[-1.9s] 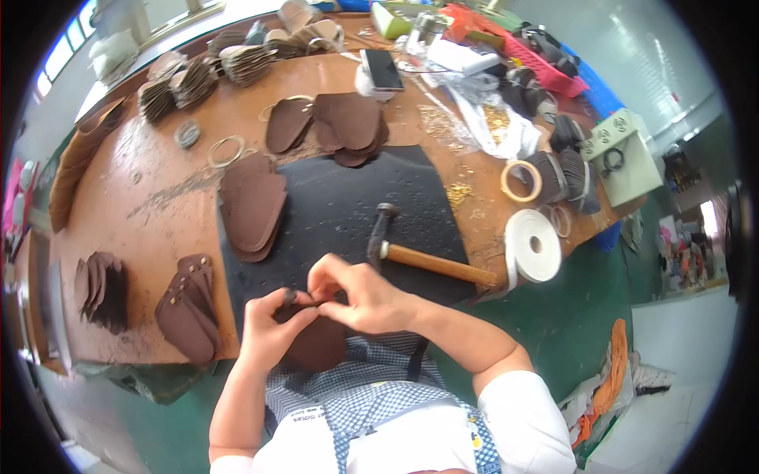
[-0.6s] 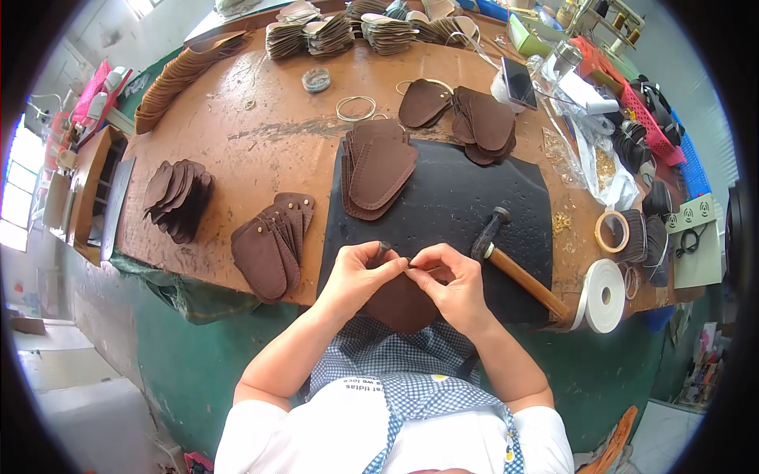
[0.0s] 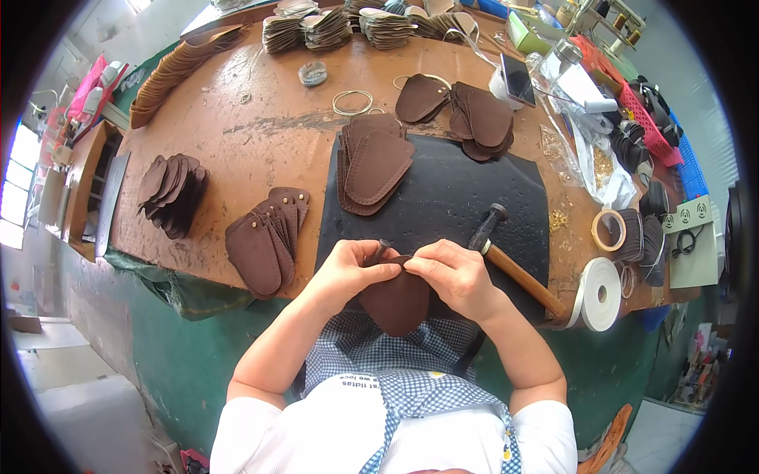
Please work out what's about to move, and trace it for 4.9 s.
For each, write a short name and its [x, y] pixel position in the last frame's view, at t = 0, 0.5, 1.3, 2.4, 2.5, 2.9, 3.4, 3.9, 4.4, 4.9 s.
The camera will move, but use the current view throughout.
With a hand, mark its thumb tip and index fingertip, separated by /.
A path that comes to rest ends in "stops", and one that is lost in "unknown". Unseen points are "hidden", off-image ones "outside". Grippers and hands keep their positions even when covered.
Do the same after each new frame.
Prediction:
brown leather piece: [396, 299] [396, 306] [396, 295] [396, 296] [396, 296] [391, 300] [393, 299] [397, 304] [335, 208] [337, 250]
metal rivet punch: [381, 249] [384, 248] [379, 247] [381, 247] [379, 247] [381, 251] [381, 252] [371, 262] hidden hidden
left hand: [398, 270]/[396, 261] [398, 261]/[403, 258] [398, 260]/[398, 258] [402, 260]/[396, 263] [401, 264]/[394, 262] [398, 271]/[392, 270] [399, 268]/[395, 267] [389, 276]/[386, 272] [325, 260]/[345, 244] [338, 298]/[357, 277]
right hand: [417, 271]/[413, 262] [419, 277]/[410, 269] [409, 270]/[413, 245] [409, 267]/[415, 235] [409, 266]/[414, 236] [406, 275]/[412, 245] [409, 272]/[416, 237] [404, 276]/[412, 245] [569, 207]/[571, 208] [570, 202]/[572, 204]

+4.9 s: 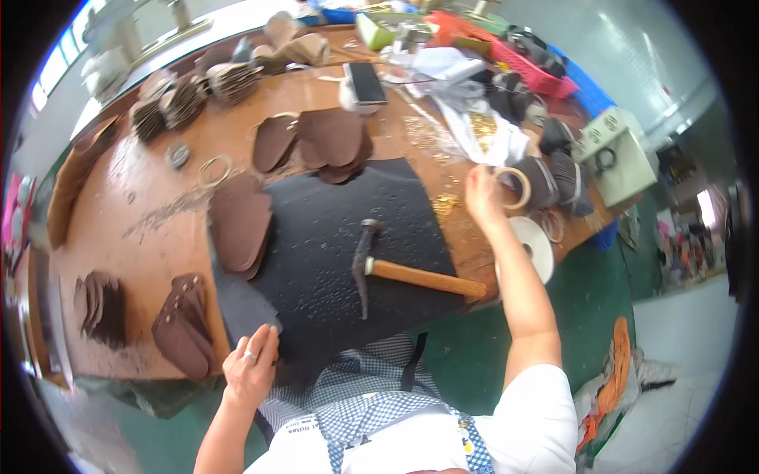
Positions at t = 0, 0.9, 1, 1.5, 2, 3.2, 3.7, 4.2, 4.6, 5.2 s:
brown leather piece: [247, 310] [258, 302] [259, 301] [259, 301] [253, 302] [279, 344] [287, 342] [287, 346] [291, 351] [294, 353]
metal rivet punch: hidden hidden hidden hidden hidden [247, 319] [261, 314] [255, 322] [257, 332] [269, 343]
left hand: [267, 353]/[272, 330] [288, 359]/[285, 327] [288, 361]/[287, 329] [292, 363]/[290, 332] [272, 353]/[270, 332] [261, 320]/[257, 308] [270, 317]/[267, 308] [269, 326]/[257, 308] [271, 335]/[258, 325] [269, 343]/[266, 329]
right hand: [468, 176]/[470, 177] [290, 317]/[288, 315] [290, 320]/[288, 317] [291, 317]/[287, 312] [285, 319]/[281, 311] [295, 324]/[281, 313] [292, 318]/[282, 309] [285, 319]/[286, 311] [291, 324]/[287, 321] [279, 313]/[278, 310]

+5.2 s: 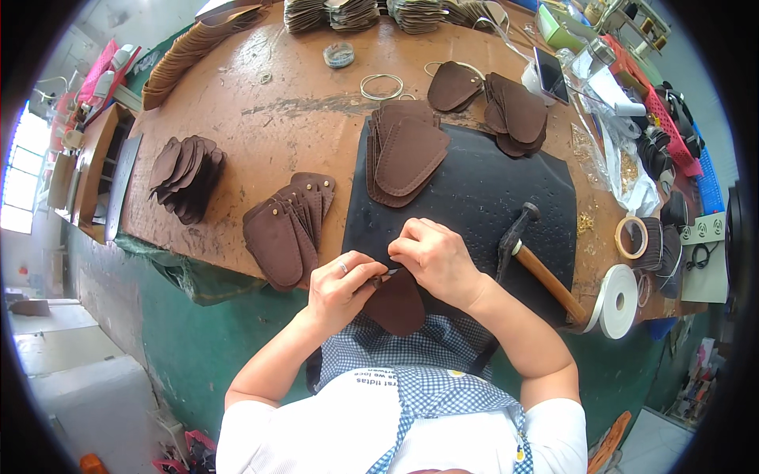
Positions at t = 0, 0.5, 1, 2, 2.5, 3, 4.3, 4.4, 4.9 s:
brown leather piece: [395, 302] [363, 229] [367, 243] [365, 244] [368, 244] [368, 244] [384, 318] [382, 302] [381, 287]
metal rivet punch: [374, 282] hidden hidden hidden hidden hidden [330, 333] [331, 302] [339, 259]
small brass rivet: hidden hidden hidden hidden hidden hidden [389, 299] [382, 274] [378, 255]
left hand: [371, 282]/[379, 267] [360, 277]/[376, 258] [381, 308]/[382, 282] [373, 314]/[380, 290] [372, 312]/[381, 290] [373, 314]/[383, 291] [351, 304]/[352, 293] [350, 284]/[347, 271] [361, 263]/[354, 251]
right hand: [398, 256]/[399, 252] [427, 233]/[432, 232] [396, 271]/[396, 269] [389, 276]/[389, 269] [393, 280]/[392, 277] [392, 277]/[394, 272] [413, 312]/[408, 296] [409, 301]/[406, 276] [399, 275]/[395, 254]

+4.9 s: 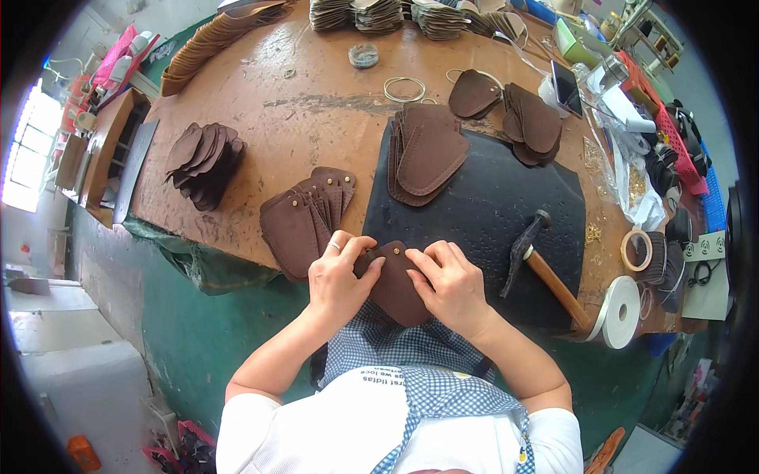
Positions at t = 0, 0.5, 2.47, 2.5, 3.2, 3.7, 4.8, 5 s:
wooden-handled hammer: [543, 271] [543, 271] [539, 262] [538, 263] [542, 272] [488, 268] [491, 252] [479, 248]
metal rivet punch: [358, 253] [369, 211] [351, 174] [355, 189] [380, 235] [393, 243] [404, 239] [393, 240]
left hand: [377, 259]/[372, 247] [384, 214]/[392, 212] [352, 162]/[355, 159] [359, 188]/[362, 184] [389, 242]/[384, 234] [397, 248]/[393, 241] [405, 248]/[395, 241] [397, 247]/[390, 240]
right hand: [415, 274]/[412, 253] [460, 261]/[459, 244] [539, 275]/[549, 259] [539, 274]/[549, 259] [537, 282]/[538, 274] [491, 278]/[491, 266] [487, 265]/[487, 270] [473, 269]/[465, 234]

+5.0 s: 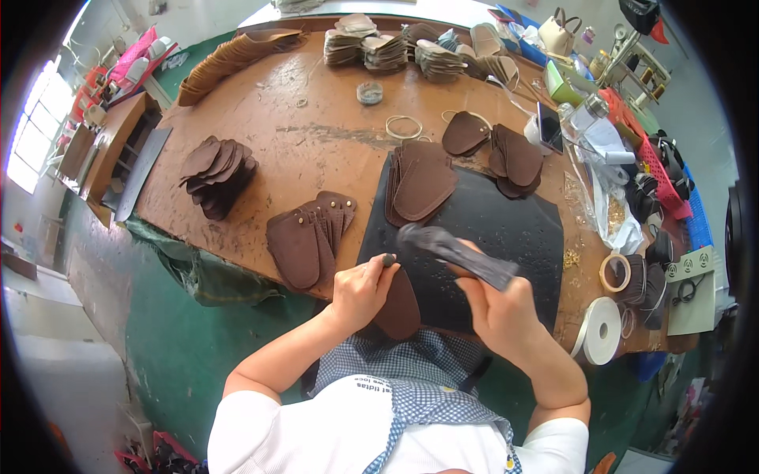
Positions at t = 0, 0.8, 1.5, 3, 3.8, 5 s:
wooden-handled hammer: [466, 262] [522, 295] stops
brown leather piece: [396, 302] [370, 298] [302, 251] stops
brown leather piece: [423, 187] [423, 187] [430, 190] [426, 302] [442, 337] [442, 313]
metal rivet punch: [389, 260] [336, 270] hidden [400, 267] [411, 327] [414, 278]
left hand: [392, 265]/[386, 259] [352, 283]/[342, 278] [421, 173]/[414, 152] [432, 281]/[432, 274] [437, 330]/[444, 323] [445, 295]/[442, 288]
right hand: [461, 281]/[454, 250] [569, 272]/[570, 268] [567, 272]/[568, 272] [451, 288]/[453, 282] [449, 334]/[459, 328] [460, 297]/[463, 291]

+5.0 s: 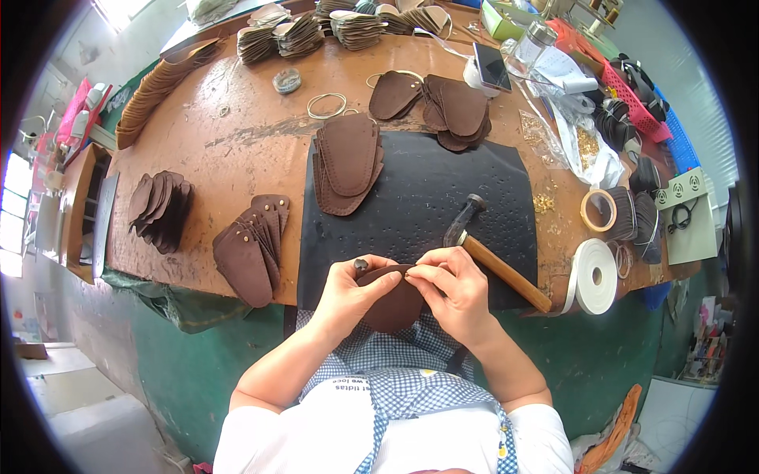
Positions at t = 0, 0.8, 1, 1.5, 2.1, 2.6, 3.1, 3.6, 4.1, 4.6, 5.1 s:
brown leather piece: [393, 301] [391, 305] [395, 299] [394, 299] [386, 300] [384, 299] [389, 301] [362, 239] [352, 258] stops
left hand: [397, 277]/[395, 270] [397, 280]/[398, 272] [396, 271]/[398, 264] [399, 265]/[394, 271] [392, 272]/[388, 268] [389, 275]/[386, 272] [390, 281]/[385, 273] [354, 265]/[369, 257] [351, 311]/[373, 288] [363, 316]/[379, 294] [358, 325]/[381, 297]
right hand: [414, 277]/[414, 270] [421, 284]/[415, 277] [415, 276]/[417, 246] [402, 282]/[411, 254] [399, 280]/[408, 255] [400, 276]/[410, 256] [397, 286]/[407, 261] [553, 191]/[556, 193] [559, 184]/[561, 187] [402, 277]/[395, 272] [391, 285]/[386, 282]

